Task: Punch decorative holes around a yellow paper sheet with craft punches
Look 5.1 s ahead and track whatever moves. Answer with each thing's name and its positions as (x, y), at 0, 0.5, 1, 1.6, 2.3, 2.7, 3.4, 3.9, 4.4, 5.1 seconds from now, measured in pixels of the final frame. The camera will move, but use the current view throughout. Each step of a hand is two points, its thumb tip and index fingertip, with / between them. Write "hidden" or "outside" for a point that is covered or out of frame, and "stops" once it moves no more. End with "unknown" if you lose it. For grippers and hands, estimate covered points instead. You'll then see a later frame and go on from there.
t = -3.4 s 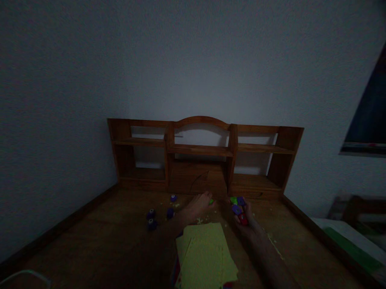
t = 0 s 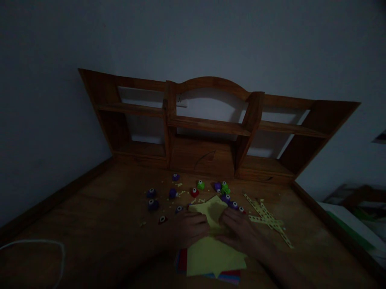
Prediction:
left hand: (206, 235)/(205, 234) (208, 232)/(206, 235) (208, 237)/(203, 239) (210, 237)/(204, 241) (213, 240)/(209, 228) (208, 243)/(206, 226) (194, 242)/(198, 225) (222, 244)/(202, 227) (208, 244)/(202, 225) (201, 243)/(198, 223)
right hand: (218, 240)/(219, 229) (217, 232)/(220, 237) (216, 234)/(219, 236) (215, 237)/(219, 238) (215, 239)/(217, 230) (215, 240)/(217, 225) (229, 241)/(229, 226) (230, 241)/(228, 226) (230, 240)/(228, 226) (213, 241)/(223, 224)

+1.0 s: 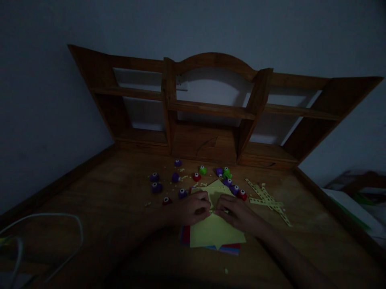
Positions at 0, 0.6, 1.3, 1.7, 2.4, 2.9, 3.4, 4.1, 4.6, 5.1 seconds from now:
left hand: (210, 215)/(205, 217) (212, 216)/(206, 219) (215, 218)/(211, 208) (210, 221)/(208, 207) (197, 221)/(201, 206) (224, 222)/(204, 208) (210, 222)/(204, 206) (203, 221)/(201, 204) (197, 221)/(201, 204) (193, 215)/(201, 205)
right hand: (218, 213)/(221, 215) (217, 215)/(220, 217) (216, 217)/(219, 210) (217, 218)/(219, 205) (230, 220)/(230, 207) (231, 219)/(229, 206) (231, 218)/(230, 207) (215, 220)/(225, 205) (227, 222)/(235, 208) (233, 215)/(233, 207)

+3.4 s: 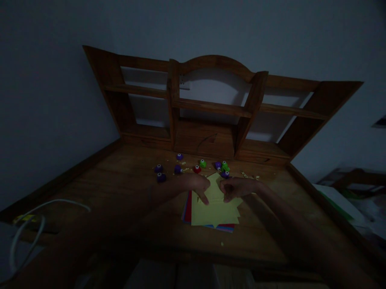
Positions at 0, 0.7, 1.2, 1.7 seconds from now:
left hand: (208, 206)/(204, 194) (203, 205)/(201, 192) (197, 206)/(201, 192) (194, 200)/(201, 193)
right hand: (227, 203)/(227, 195) (213, 205)/(222, 194) (224, 206)/(231, 195) (229, 200)/(229, 195)

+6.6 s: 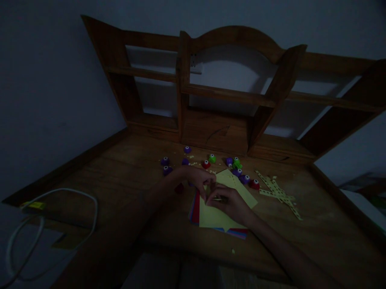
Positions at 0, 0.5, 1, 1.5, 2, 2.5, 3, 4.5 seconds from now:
punched yellow paper strip: (215, 200) (216, 201) (218, 199) (217, 201) (218, 200) (219, 201) (217, 202) (217, 209)
left hand: (205, 202)/(211, 188) (205, 202)/(213, 190) (207, 202)/(212, 190) (209, 203)/(212, 189) (208, 203)/(212, 189) (209, 202)/(211, 189) (208, 202)/(211, 189) (216, 207)/(212, 189)
right hand: (209, 204)/(209, 204) (209, 205)/(208, 204) (214, 205)/(212, 199) (213, 204)/(212, 204) (215, 204)/(214, 203) (216, 206)/(215, 202) (218, 206)/(217, 205) (229, 209)/(225, 208)

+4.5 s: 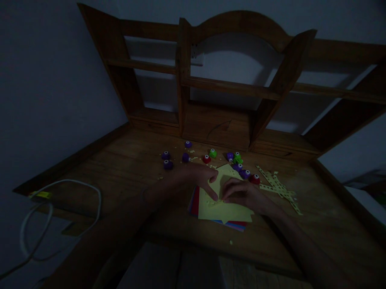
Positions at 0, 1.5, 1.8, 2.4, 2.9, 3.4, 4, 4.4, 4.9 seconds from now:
left hand: (215, 200)/(212, 183) (217, 197)/(217, 187) (217, 197)/(216, 187) (217, 197)/(217, 187) (218, 194)/(217, 186) (226, 194)/(225, 189) stops

